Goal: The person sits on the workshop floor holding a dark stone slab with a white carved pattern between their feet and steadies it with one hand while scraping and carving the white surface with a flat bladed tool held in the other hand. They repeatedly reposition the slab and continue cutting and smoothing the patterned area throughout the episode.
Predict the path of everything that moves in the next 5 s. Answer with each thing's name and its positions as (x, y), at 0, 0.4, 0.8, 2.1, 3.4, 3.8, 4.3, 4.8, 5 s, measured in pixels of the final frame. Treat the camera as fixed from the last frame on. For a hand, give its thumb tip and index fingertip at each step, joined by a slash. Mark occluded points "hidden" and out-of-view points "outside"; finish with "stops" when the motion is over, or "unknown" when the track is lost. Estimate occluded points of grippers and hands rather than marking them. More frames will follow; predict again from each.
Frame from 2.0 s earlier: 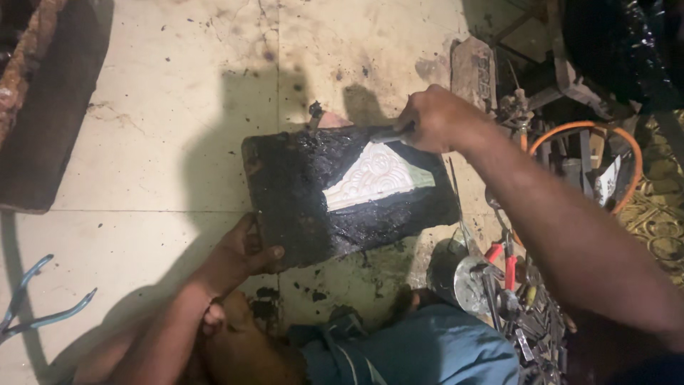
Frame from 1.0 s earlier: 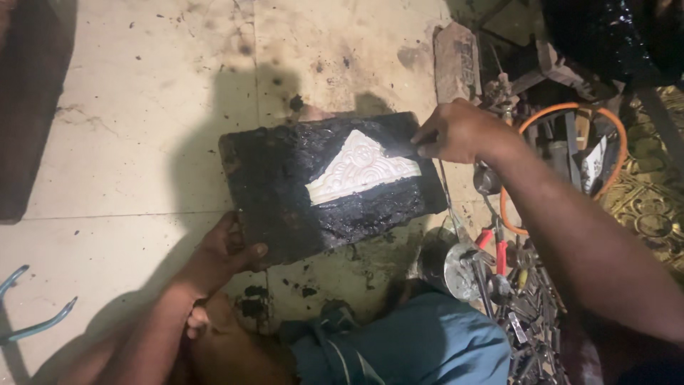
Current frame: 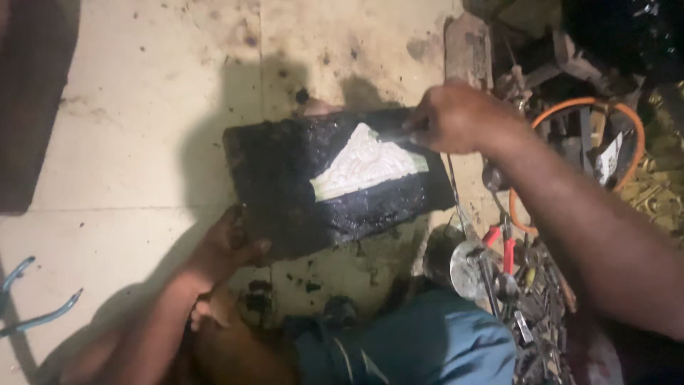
flat metal chisel: (402, 136) (393, 139) (387, 143) (385, 156) (408, 136) (402, 156) (400, 157) (422, 164) (421, 165)
left hand: (265, 245)/(248, 206) (270, 245)/(261, 209) (268, 246)/(257, 209) (265, 239)/(255, 198) (259, 241)/(246, 205) (253, 245)/(244, 210) (252, 245)/(243, 211) stops
right hand: (418, 143)/(409, 131) (417, 138)/(401, 128) (421, 138)/(398, 136) (405, 161)/(389, 153) (413, 138)/(415, 131) (419, 155)/(416, 146) (419, 153)/(412, 146) (440, 165)/(437, 162) (441, 163)/(436, 158)

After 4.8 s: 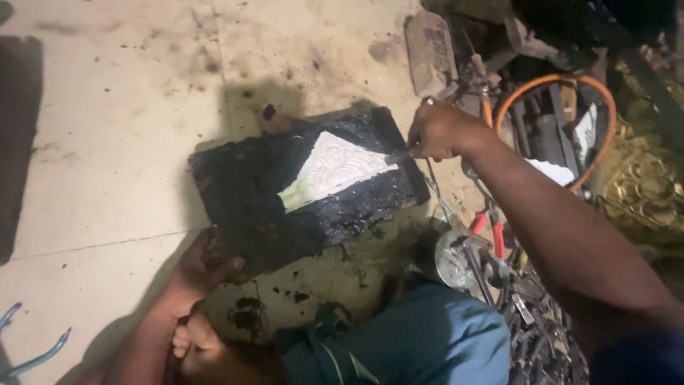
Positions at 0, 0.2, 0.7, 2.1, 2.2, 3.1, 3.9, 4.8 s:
flat metal chisel: (399, 157) (398, 158) (396, 157) (297, 193) (298, 193) (362, 183) (358, 186) (389, 172)
left hand: (239, 262)/(227, 230) (236, 264)/(226, 230) (234, 263)/(230, 227) (253, 254)/(245, 220) (256, 253)/(245, 221) (252, 254)/(244, 223) stops
right hand: (415, 156)/(414, 153) (417, 153)/(412, 149) (413, 155)/(407, 146) (324, 186)/(318, 183) (325, 185)/(320, 182) (378, 190)/(372, 175) (382, 185)/(377, 184) (404, 173)/(400, 164)

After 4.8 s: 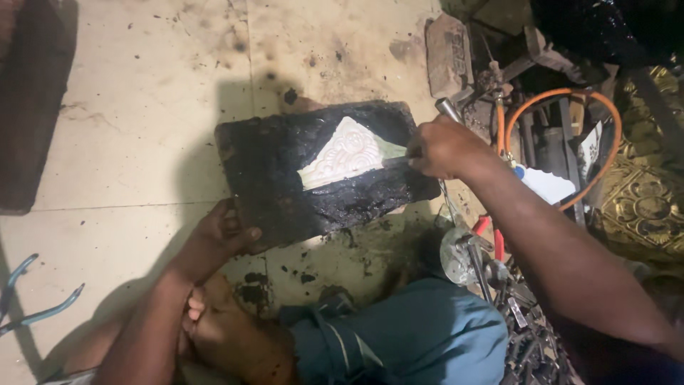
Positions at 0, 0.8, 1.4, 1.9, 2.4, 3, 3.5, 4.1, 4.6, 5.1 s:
flat metal chisel: (400, 161) (398, 163) (390, 132) (386, 133) (385, 133) (352, 124) (347, 125) (338, 134) (336, 139) (336, 150)
right hand: (415, 164)/(412, 155) (413, 162)/(409, 156) (405, 127)/(401, 121) (404, 126)/(395, 122) (405, 127)/(393, 124) (368, 117)/(363, 111) (360, 121)/(361, 115) (359, 133)/(346, 128) (361, 131)/(352, 127) (354, 150)/(343, 144)

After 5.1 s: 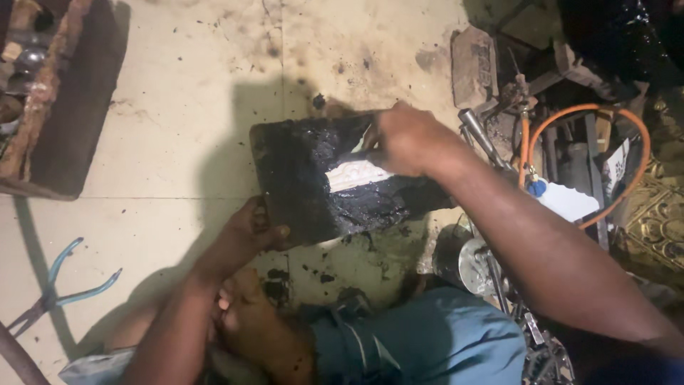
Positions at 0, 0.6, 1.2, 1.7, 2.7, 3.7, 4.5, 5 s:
dark slab with white carved pattern: (353, 179) (351, 179) (344, 176) (346, 177) (336, 164) (346, 171) stops
flat metal chisel: (363, 156) (343, 165) (340, 164) (436, 275) (393, 248) stops
small hammer: (499, 284) (499, 284) (499, 284) (499, 284) (456, 222) (463, 179) (450, 194) (452, 199)
left hand: (285, 229)/(275, 198) (287, 230)/(278, 199) (283, 224)/(276, 193) (276, 222)/(274, 208) (291, 215)/(248, 198) (307, 224)/(269, 203) (305, 222)/(258, 202) (309, 225)/(269, 205)
right hand: (381, 157)/(370, 150) (363, 162)/(354, 155) (358, 165)/(357, 163) (425, 278)/(429, 260) (454, 250)/(461, 232) (462, 218)/(468, 204) (454, 227)/(457, 210) (450, 227)/(458, 216)

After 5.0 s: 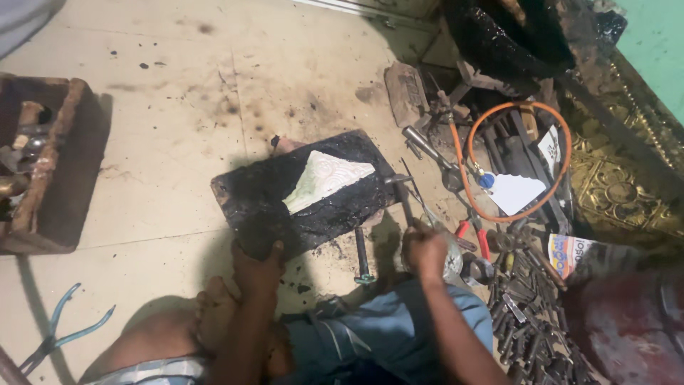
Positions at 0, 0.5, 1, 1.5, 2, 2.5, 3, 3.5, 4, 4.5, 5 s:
small hammer: (405, 203) (392, 213) (387, 207) (363, 212) (352, 218) (342, 221) (330, 221) (342, 198) (328, 170) (332, 161) (333, 157)
right hand: (411, 229)/(416, 218) (407, 236)/(405, 223) (406, 235)/(401, 218) (398, 240)/(388, 221) (385, 243)/(379, 227) (372, 244)/(365, 229) (365, 244)/(356, 227) (367, 234)/(364, 210) (361, 188)/(345, 168) (365, 181)/(351, 162) (359, 174)/(349, 154)

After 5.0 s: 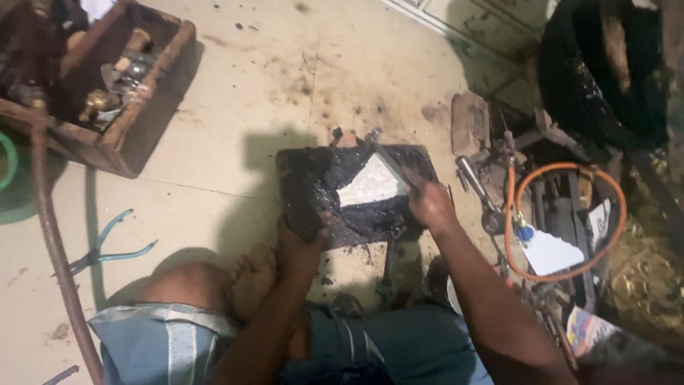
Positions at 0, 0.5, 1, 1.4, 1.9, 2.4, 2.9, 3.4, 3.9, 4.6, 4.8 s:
small hammer: (393, 166) (400, 164) (392, 172) (383, 182) (365, 194) (381, 186) (357, 204) (364, 200) stops
right hand: (410, 189)/(405, 166) (408, 190)/(410, 168) (398, 202)/(399, 182) (391, 211)/(392, 193) (370, 232)/(375, 206) (380, 220)/(383, 198) (373, 234)/(373, 212) (384, 237)/(382, 208) (390, 234)/(383, 205) (391, 230)/(380, 202) (396, 228)/(383, 202)

